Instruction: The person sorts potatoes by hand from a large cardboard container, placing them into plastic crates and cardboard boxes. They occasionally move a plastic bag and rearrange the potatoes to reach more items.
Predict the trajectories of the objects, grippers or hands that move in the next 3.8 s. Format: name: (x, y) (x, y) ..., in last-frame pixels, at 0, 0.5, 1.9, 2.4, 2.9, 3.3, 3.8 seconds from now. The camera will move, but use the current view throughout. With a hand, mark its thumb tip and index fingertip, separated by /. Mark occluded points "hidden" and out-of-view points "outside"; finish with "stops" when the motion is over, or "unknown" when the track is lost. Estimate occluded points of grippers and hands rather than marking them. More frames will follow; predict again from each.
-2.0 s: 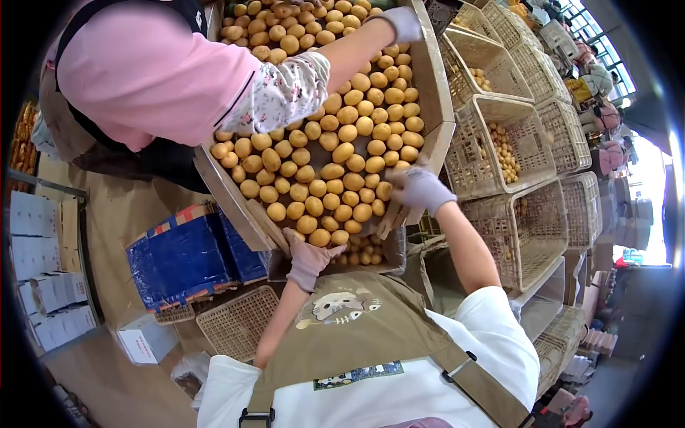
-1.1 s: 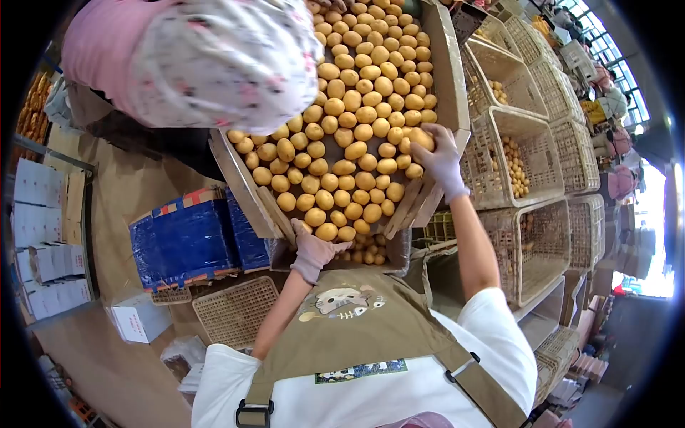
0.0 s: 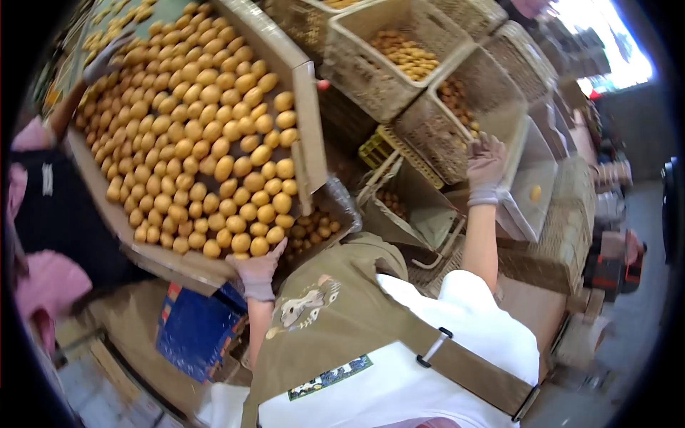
bunch of yellow potatoes: (252, 230) (266, 237) (257, 235) (248, 245) (243, 245) (250, 242) (248, 240)
left hand: (225, 248)/(247, 223) (245, 249)/(251, 234) (222, 253)/(248, 228) stops
right hand: (500, 142)/(488, 135) (277, 224)/(263, 210) (259, 214)/(246, 203) (179, 240)/(171, 234) (185, 241)/(167, 231) (194, 240)/(170, 231) (181, 237)/(168, 228)

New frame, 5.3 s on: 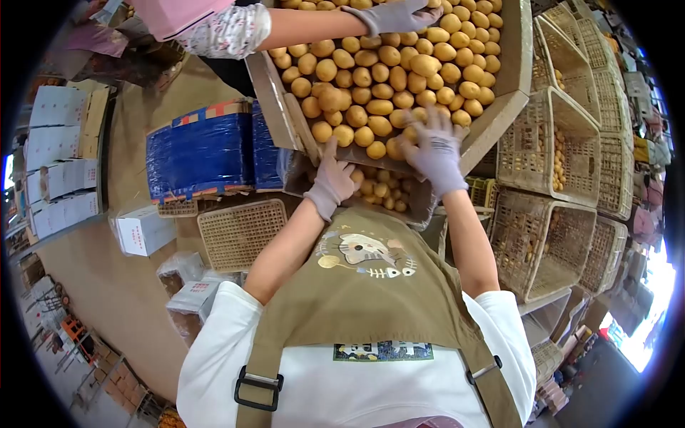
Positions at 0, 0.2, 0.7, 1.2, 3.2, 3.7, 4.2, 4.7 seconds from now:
bunch of yellow potatoes: (377, 141) (382, 154) (369, 159) (368, 159) (371, 158) (370, 162) (359, 160) (347, 155)
left hand: (334, 141)/(349, 140) (323, 134)/(355, 138) (350, 154)/(352, 142) (334, 138)/(356, 142) (361, 171)/(346, 135) (330, 145)/(350, 142) (327, 144)/(345, 139) (318, 129)/(360, 131)
right hand: (397, 147)/(400, 124) (406, 135)/(411, 114) (394, 152)/(395, 125) (384, 146)/(383, 123) (398, 141)/(401, 127) (390, 146)/(399, 144) (379, 147)/(379, 134) (303, 89)/(293, 81)

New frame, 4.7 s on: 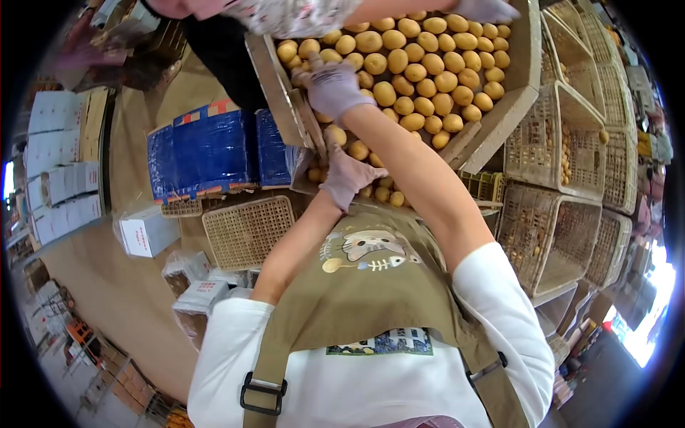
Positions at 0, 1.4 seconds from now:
bunch of yellow potatoes: (359, 151) (376, 155)
right hand: (311, 84)/(301, 76) (399, 147)/(399, 121)

